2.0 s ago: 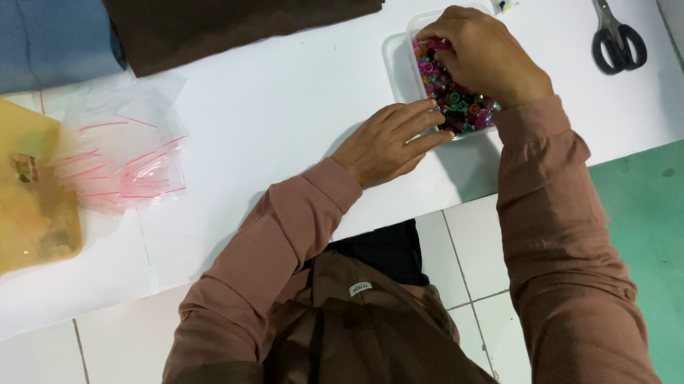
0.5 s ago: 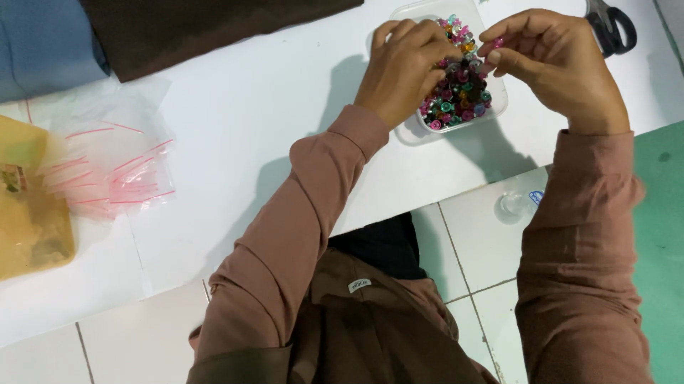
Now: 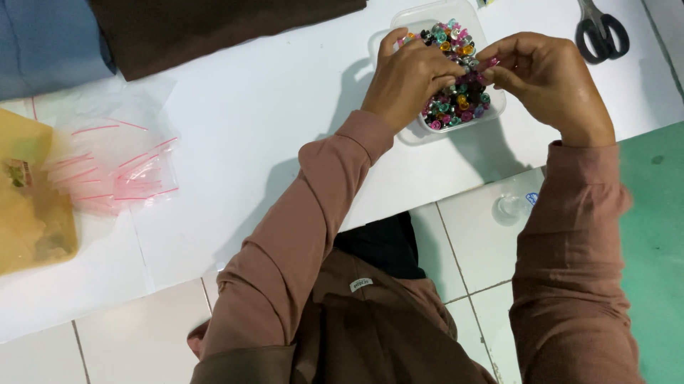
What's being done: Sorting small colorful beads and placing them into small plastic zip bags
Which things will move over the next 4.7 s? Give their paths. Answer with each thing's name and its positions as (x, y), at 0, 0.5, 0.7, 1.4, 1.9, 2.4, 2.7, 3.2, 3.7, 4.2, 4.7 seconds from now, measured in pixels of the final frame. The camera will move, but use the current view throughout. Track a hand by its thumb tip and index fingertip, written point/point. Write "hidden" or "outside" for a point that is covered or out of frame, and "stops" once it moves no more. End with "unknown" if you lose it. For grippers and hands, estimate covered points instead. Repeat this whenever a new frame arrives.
pair of pink beads: (489, 65) (391, 70) (300, 100) (290, 99) stops
pair of pink beads: hidden (308, 75) (258, 92) (268, 95) stops
pair of pink beads: hidden hidden hidden hidden hidden (451, 47) (461, 42) (493, 43) (489, 43) (480, 44) (381, 65)
left hand: (455, 81)/(462, 74) (322, 80)/(322, 65) (264, 100)/(262, 73) (407, 142)/(421, 118) (418, 145)/(441, 129) (413, 142)/(441, 128) (416, 146)/(441, 129) (424, 90)/(446, 78) (415, 79)/(431, 90) (420, 83)/(440, 89) (261, 85)/(270, 74)
right hand: (484, 72)/(482, 60) (386, 78)/(374, 65) (302, 101)/(291, 97) (439, 97)/(423, 78) (433, 77)/(424, 73) (450, 51)/(448, 42) (460, 47)/(458, 34) (492, 47)/(490, 33) (487, 48)/(487, 33) (479, 49)/(479, 34) (380, 73)/(376, 58)

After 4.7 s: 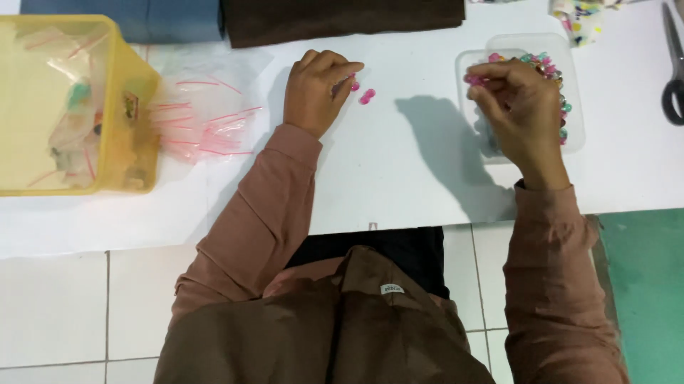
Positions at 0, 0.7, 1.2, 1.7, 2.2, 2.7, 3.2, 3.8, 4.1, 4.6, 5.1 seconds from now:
pair of pink beads: (474, 80) (366, 77) (374, 82) (382, 86) (383, 87) (387, 83) (382, 84) (381, 90) stops
left hand: (348, 77)/(360, 69) (343, 98)/(356, 60) (354, 106)/(357, 60) (345, 99)/(349, 64) (346, 98)/(350, 64) (345, 98)/(350, 66) (346, 99)/(350, 65) (344, 99)/(348, 66) (342, 99)/(349, 64) (347, 102)/(348, 80) (359, 104)/(357, 78)
right hand: (472, 87)/(472, 72) (383, 81)/(362, 71) (377, 83)/(362, 73) (390, 89)/(372, 80) (377, 90)/(371, 81) (397, 76)/(382, 68) (387, 91)/(377, 78) (369, 92)/(364, 84) (363, 104)/(345, 87) (359, 106)/(345, 86) (372, 95)/(362, 82)

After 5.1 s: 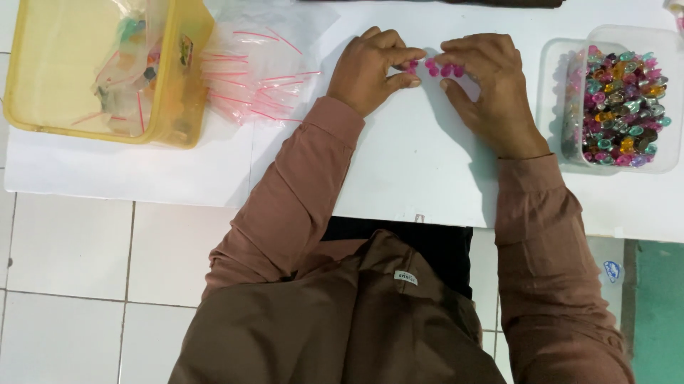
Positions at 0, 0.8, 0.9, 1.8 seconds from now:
right hand: (444, 75)/(439, 59) (457, 69)/(449, 50) (451, 72)/(445, 55) (459, 62)/(454, 54)

